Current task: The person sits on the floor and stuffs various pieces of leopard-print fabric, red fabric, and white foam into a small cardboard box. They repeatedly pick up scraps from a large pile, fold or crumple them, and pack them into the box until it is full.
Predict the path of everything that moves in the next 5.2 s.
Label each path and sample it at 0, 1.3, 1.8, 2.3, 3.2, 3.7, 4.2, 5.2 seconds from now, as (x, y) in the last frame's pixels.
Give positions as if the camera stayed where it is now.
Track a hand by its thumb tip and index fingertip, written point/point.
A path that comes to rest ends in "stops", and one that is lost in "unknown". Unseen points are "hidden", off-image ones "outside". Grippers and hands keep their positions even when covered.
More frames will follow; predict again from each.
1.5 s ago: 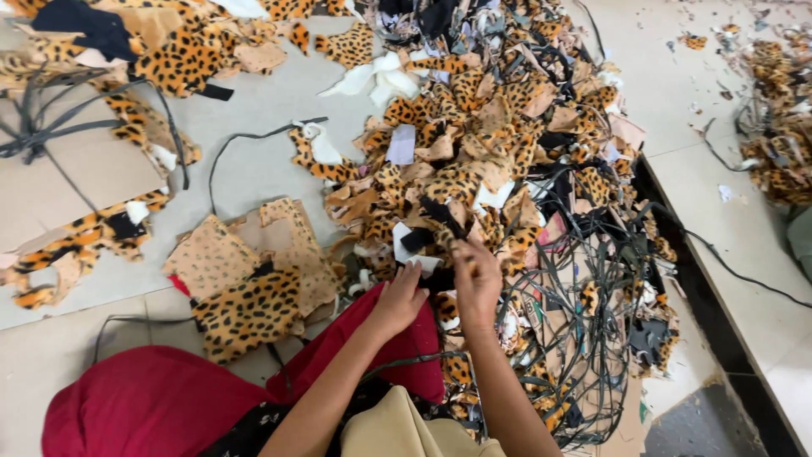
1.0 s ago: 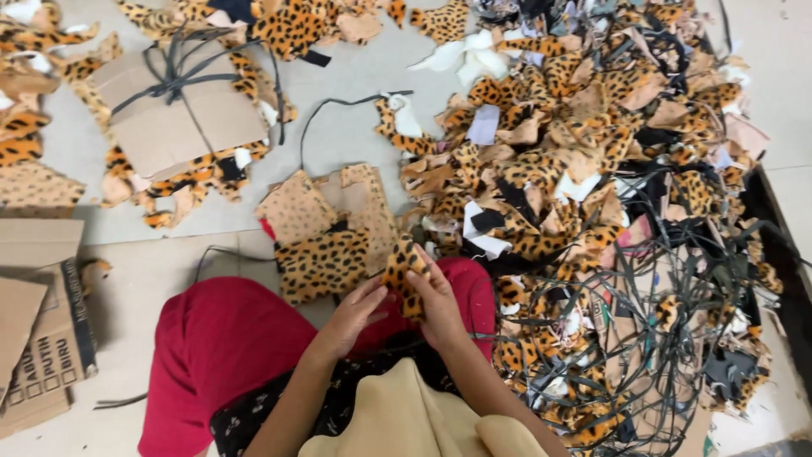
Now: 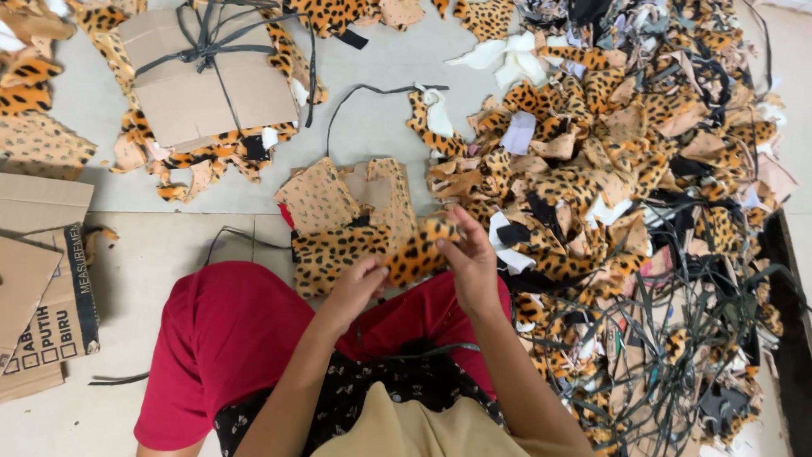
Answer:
orange leopard-print fabric strip: (417, 254) (379, 220) (404, 213) (404, 213) (404, 213) hidden hidden hidden
leopard-print fabric scrap: hidden hidden hidden (571, 197) (440, 260) (350, 215) (344, 175) (361, 171)
left hand: (387, 264)/(386, 257) (347, 285)/(354, 248) (434, 277)/(442, 239) (514, 271)/(520, 237) (424, 277)/(416, 260) (336, 233)/(335, 222) (328, 198)/(314, 179) (398, 228)/(388, 199)
right hand: (433, 239)/(457, 201) (351, 257)/(351, 227) (438, 257)/(444, 224) (559, 237)/(569, 215) (455, 250)/(461, 225) (357, 203)/(358, 185) (357, 190)/(359, 164) (396, 218)/(392, 196)

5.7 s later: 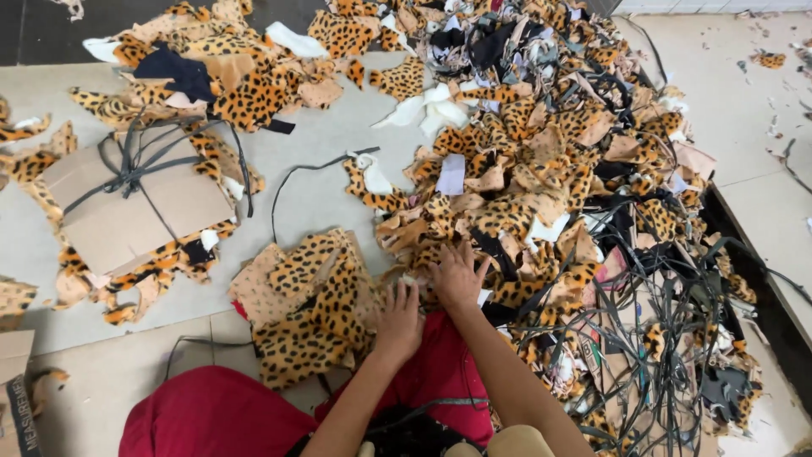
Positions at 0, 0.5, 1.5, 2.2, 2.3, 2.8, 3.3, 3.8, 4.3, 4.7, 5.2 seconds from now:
small leopard-print fabric scrap: hidden (413, 280) (362, 359) (335, 348) (333, 346) (321, 347) (280, 340) (245, 294) (270, 318) (258, 284) (243, 296)
brown furry fabric scrap: hidden hidden (388, 306) (341, 393) (336, 389) (326, 377) (302, 400) stops
left hand: (421, 312)/(414, 283) (392, 299)/(383, 284) (337, 374)/(340, 338) (316, 383)/(312, 338) (310, 384)/(306, 339) (306, 378)/(303, 350) (277, 374)/(279, 351) (235, 321)/(234, 303) (245, 347)/(236, 331) (231, 345)/(226, 329) (218, 333)/(213, 315)
right hand: (431, 266)/(439, 251) (419, 275)/(423, 274) (383, 317)/(390, 317) (337, 352)/(337, 353) (335, 347)/(337, 345) (322, 355)/(322, 362) (282, 324)/(291, 323) (233, 298)/(241, 284) (269, 314)/(269, 304) (234, 278)/(230, 283) (247, 294)/(249, 299)

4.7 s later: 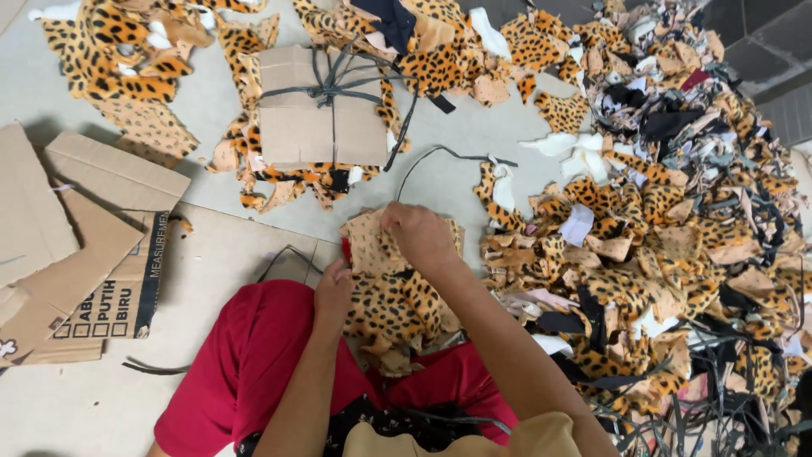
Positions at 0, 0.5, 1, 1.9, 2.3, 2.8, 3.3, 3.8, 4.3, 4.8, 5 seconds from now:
small leopard-print fabric scrap: (396, 239) (367, 240) (370, 234) (370, 234) (370, 234) (370, 234) (370, 234) (370, 234) hidden hidden hidden
brown furry fabric scrap: (392, 361) (392, 361) (392, 361) (379, 350) (423, 329) (398, 264) (394, 261) (415, 266) stops
white foam piece: hidden hidden hidden hidden hidden hidden hidden hidden hidden (625, 291) (572, 302)
large leopard-print fabric scrap: hidden hidden hidden hidden hidden hidden hidden hidden (662, 291) (584, 309) (553, 317)
left hand: (342, 278)/(339, 261) (350, 266)/(347, 247) (387, 293)/(375, 268) (375, 297)/(367, 272) (410, 326)/(406, 305) (384, 300)/(372, 269) (389, 314)/(384, 279) (447, 318)/(441, 281) (599, 333)/(617, 303) (564, 308)/(546, 296) (539, 307)/(521, 298)
right hand: (396, 228)/(391, 230) (380, 243)/(380, 248) (369, 260)/(368, 235) (379, 348)/(381, 336) (420, 309)/(420, 314) (426, 259)/(434, 247) (390, 286)/(394, 262) (444, 292)/(445, 266) (619, 314)/(638, 283) (606, 329)/(607, 300) (545, 341)/(549, 314)

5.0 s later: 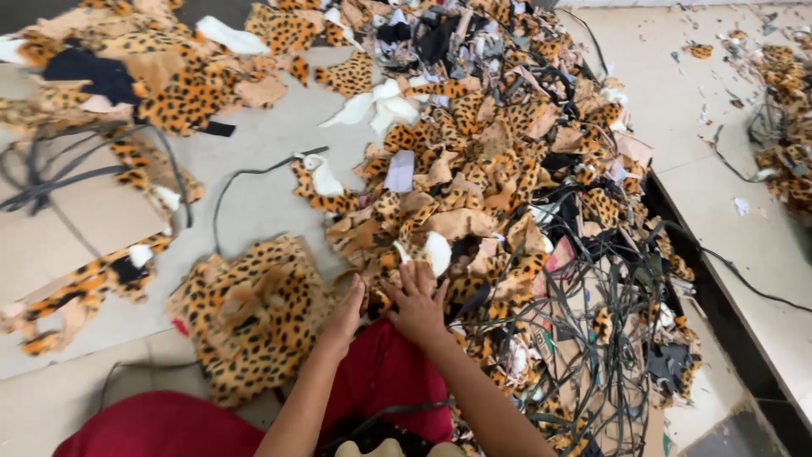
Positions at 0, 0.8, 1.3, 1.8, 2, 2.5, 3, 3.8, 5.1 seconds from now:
narrow orange leopard-print scrap: hidden (437, 224) (298, 385) (259, 403) (250, 397) (255, 373) (221, 347) (243, 350) hidden
white foam piece: (405, 254) (393, 279) (393, 279) (393, 279) (393, 279) (393, 279) (393, 279) (393, 279) (288, 351)
large leopard-print fabric scrap: (391, 279) (353, 301) stops
white foam piece: (436, 253) (421, 259) stops
left hand: (362, 281)/(356, 277) (321, 321)/(320, 310) (285, 382)/(295, 355) (236, 414)/(244, 375) (223, 403)/(231, 366) (246, 388)/(251, 364) (208, 357)/(179, 335) (247, 359)/(227, 340) (259, 354)/(267, 340)
right hand: (390, 306)/(383, 279) (426, 232)/(425, 240) (304, 408)/(296, 391) (276, 370)/(277, 378) (262, 385)/(269, 385) (252, 362)/(267, 370) (230, 340)/(230, 308) (246, 361)/(236, 328) (295, 354)/(299, 341)

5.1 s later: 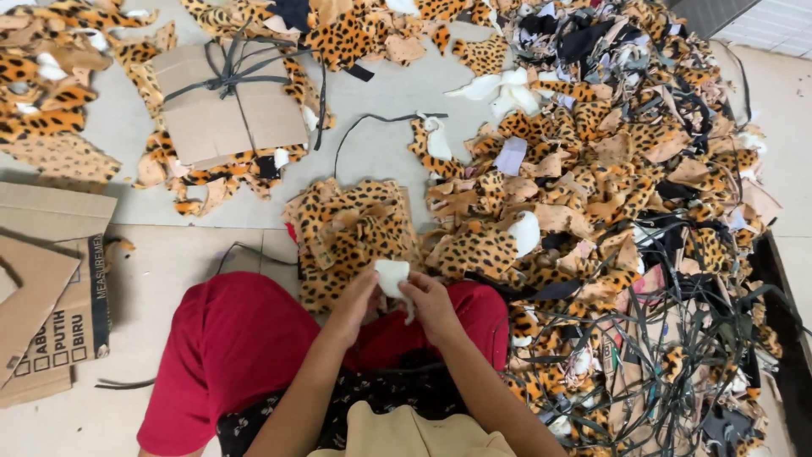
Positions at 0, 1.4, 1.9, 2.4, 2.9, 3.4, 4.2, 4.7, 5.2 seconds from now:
white foam piece: (392, 278) (334, 239) (341, 232) stops
large leopard-print fabric scrap: (473, 250) (473, 250) (479, 250) (492, 246) (419, 278) (381, 247) (392, 238) (393, 214) (396, 217)
left hand: (378, 269)/(377, 263) (349, 273)/(332, 251) (450, 263)/(437, 239) (450, 267)/(432, 245) (402, 285)/(389, 262) (362, 271)/(353, 250) (376, 271)/(370, 244) (374, 238)/(367, 217) (407, 216)/(395, 195)
right hand: (400, 281)/(402, 274) (340, 274)/(337, 242) (472, 254)/(478, 235) (516, 255)/(520, 250) (442, 281)/(428, 277) (399, 233)/(384, 232) (410, 224)/(411, 220) (408, 197)/(406, 190) (389, 242)/(394, 223)

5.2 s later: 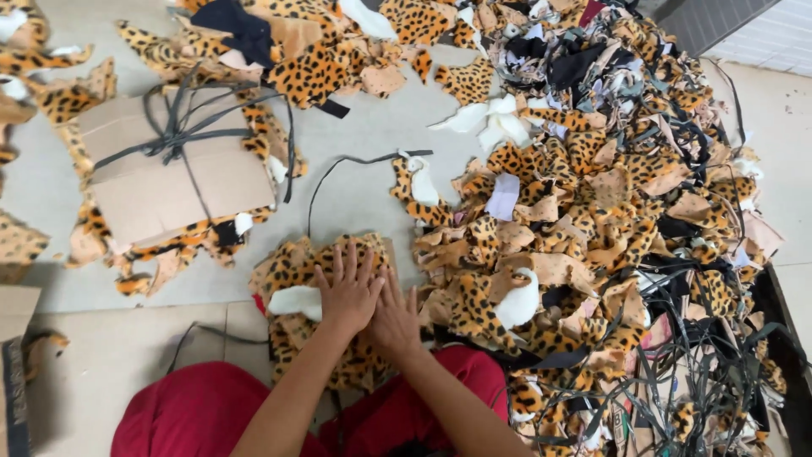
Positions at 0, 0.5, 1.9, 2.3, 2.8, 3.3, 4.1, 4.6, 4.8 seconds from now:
white foam piece: (518, 301) (518, 301) (544, 315) (412, 360) (335, 335) (328, 297) (361, 324) stops
left hand: (383, 276)/(368, 250) (383, 275)/(376, 248) (498, 323)/(484, 302) (395, 323)/(389, 289) (329, 299)/(313, 263) (352, 313)/(338, 284) (434, 315)/(417, 284) (429, 317)/(411, 288) (425, 319)/(410, 296)
right hand: (363, 309)/(369, 284) (358, 315)/(365, 289) (532, 311)/(540, 299) (406, 348)/(407, 321) (346, 344)/(355, 317) (322, 363)/(327, 326) (484, 300)/(487, 285) (481, 310)/(486, 305) (486, 307)/(485, 306)

